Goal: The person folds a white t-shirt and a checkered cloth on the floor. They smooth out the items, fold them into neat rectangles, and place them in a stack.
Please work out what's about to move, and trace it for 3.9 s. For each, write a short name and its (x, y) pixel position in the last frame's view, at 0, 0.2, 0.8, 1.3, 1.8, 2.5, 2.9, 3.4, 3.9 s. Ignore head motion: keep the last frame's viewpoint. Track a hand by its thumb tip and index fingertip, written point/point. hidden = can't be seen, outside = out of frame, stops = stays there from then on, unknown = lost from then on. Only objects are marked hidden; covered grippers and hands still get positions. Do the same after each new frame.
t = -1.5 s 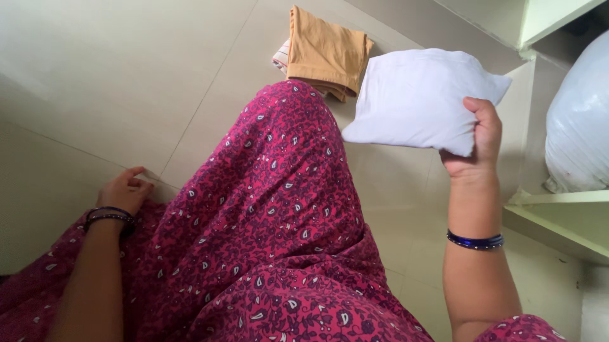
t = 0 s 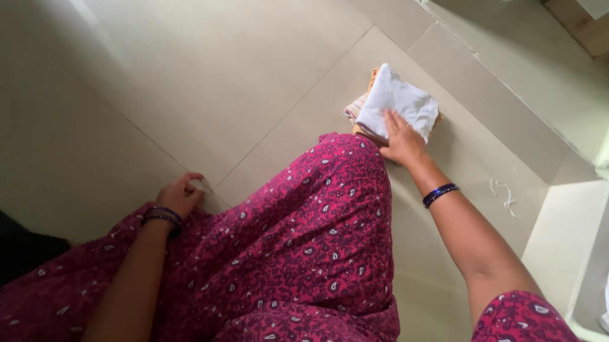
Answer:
folded white t-shirt: (400, 106) (400, 106) (404, 104) (402, 81) (392, 96) (362, 107) hidden hidden hidden
folded tan garment: (366, 128) (366, 128) (372, 134) (398, 100) (384, 138) (391, 171) stops
left hand: (200, 193)/(198, 178) (200, 194)/(199, 180) (198, 193)/(198, 182) (199, 193)/(199, 182) (199, 190)/(198, 181) (200, 191)/(201, 185) (56, 164)/(48, 154) outside outside
right hand: (376, 151)/(388, 110) (379, 148)/(383, 113) (383, 153)/(386, 117) (410, 110)/(421, 88) (365, 122)/(371, 87) (336, 121)/(336, 105) (78, 223)/(81, 217) outside outside

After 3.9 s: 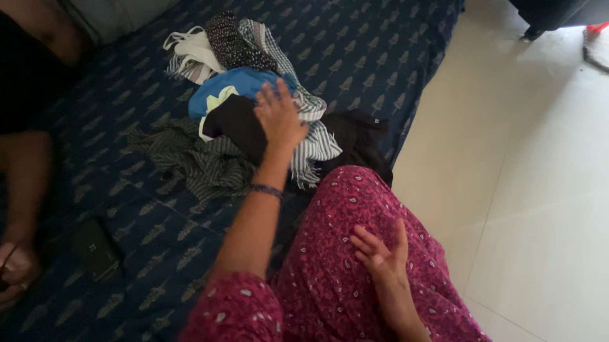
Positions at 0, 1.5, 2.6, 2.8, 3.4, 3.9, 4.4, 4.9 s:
blue and white checkered cloth: (306, 128) (456, 232) (444, 246) (443, 247) (519, 252) (505, 267) (509, 260) (494, 245)
bunch of white, pale green and blue clothes: (217, 84) (258, 73) (289, 109) stops
left hand: (301, 115)/(286, 87) (320, 142)/(330, 127) (398, 145)/(398, 145) (406, 194)/(403, 188) (473, 233)/(507, 195) (485, 229)/(516, 230) (488, 246)/(496, 249) (489, 178)/(501, 178)
right hand: (375, 256)/(399, 219) outside outside outside outside (497, 314)/(507, 298) (570, 322)/(571, 302) outside

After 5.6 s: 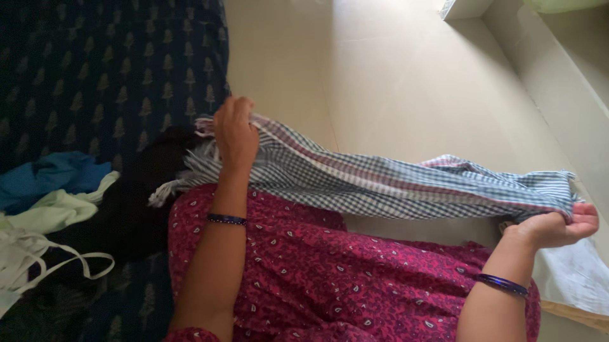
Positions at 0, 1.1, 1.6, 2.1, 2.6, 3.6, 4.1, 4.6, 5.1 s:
blue and white checkered cloth: (371, 185) (376, 189) (386, 192) (384, 138) (386, 114) (430, 118) (422, 128) (423, 130) (418, 138)
left hand: (246, 117)/(249, 101) (252, 110)/(254, 99) (260, 103)/(263, 97) (216, 16)/(215, 8) (277, 65)/(285, 18) (312, 181)/(332, 158) (303, 170)/(302, 167) (263, 134)/(265, 130) (210, 122)/(210, 117)
right hand: (561, 210)/(585, 204) (573, 202)/(604, 204) (606, 217)/(605, 223) (599, 142)/(597, 143) (514, 76)/(525, 48) (381, 204)/(373, 183) (375, 212)/(370, 189) (385, 195)/(388, 193) (378, 198)/(378, 186)

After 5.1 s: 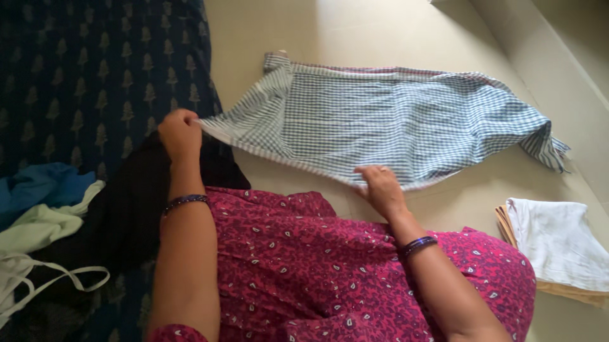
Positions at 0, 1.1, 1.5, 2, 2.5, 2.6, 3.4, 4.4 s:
blue and white checkered cloth: (395, 125) (395, 117) (380, 6) (399, 105) (419, 125) (417, 123) (430, 114) (409, 129)
left hand: (195, 119)/(195, 114) (259, 90)/(269, 102) outside (246, 135)/(250, 134) (263, 153)/(260, 153) (267, 157)/(264, 158) (391, 192)/(396, 189) (287, 113)/(283, 90)
right hand: (360, 185)/(360, 174) (439, 102)/(432, 103) (508, 39)/(501, 27) (442, 158)/(438, 148) (429, 173)/(425, 172) (391, 181)/(386, 179) (325, 193)/(328, 170) (316, 185)/(316, 175)

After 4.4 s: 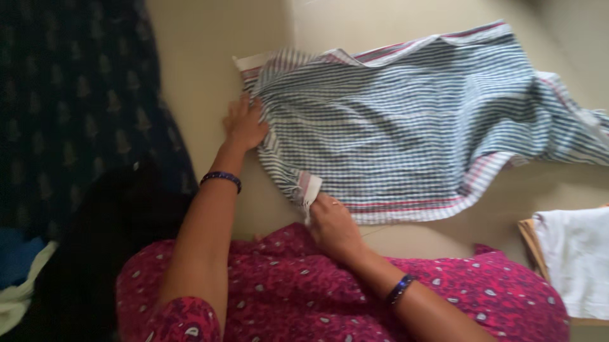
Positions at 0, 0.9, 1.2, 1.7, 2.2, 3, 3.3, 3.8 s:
blue and white checkered cloth: (414, 133) (355, 108) (301, 110) (298, 115) (339, 110) (359, 105) stops
left hand: (267, 125)/(257, 98) (249, 89)/(247, 85) (230, 90)/(218, 82) (229, 107)/(209, 94) (237, 136)/(232, 135) (249, 142)/(229, 129) stops
right hand: (307, 220)/(307, 204) (318, 189)/(322, 180) (259, 212)/(263, 207) (226, 233)/(233, 236) (238, 196)/(246, 203) (409, 116)/(429, 95) (352, 141)/(360, 110) (385, 122)/(402, 100)

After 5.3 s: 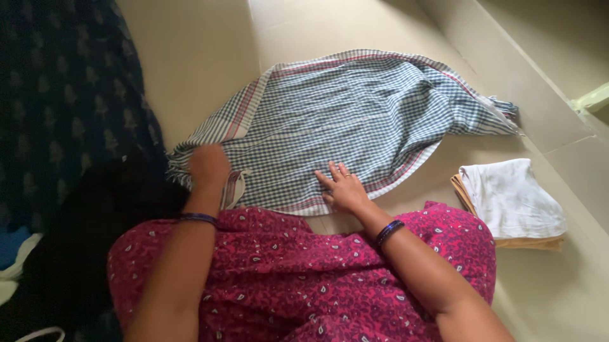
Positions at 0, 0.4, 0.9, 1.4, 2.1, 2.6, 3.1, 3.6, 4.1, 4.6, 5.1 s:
blue and white checkered cloth: (343, 128) (343, 128) (343, 128) (336, 130) (348, 119) (330, 122) (347, 120) (339, 149) (333, 172) (328, 170) (292, 120)
left hand: (219, 153)/(216, 152) (308, 234)/(299, 219) (339, 230)/(324, 225) (326, 212)/(324, 206) (285, 153)/(287, 152) (241, 144)/(234, 138) (236, 139)/(231, 134) (202, 132)/(200, 131) (143, 127)/(149, 124) (66, 139)/(74, 137) (33, 81)/(17, 74)
right hand: (323, 197)/(315, 172) (321, 201)/(316, 174) (319, 203)/(315, 173) (316, 194)/(313, 178) (337, 182)/(333, 176) (336, 166)/(334, 174) (348, 157)/(347, 156) (468, 154)/(463, 144) (512, 165)/(520, 168) outside outside/(460, 22)

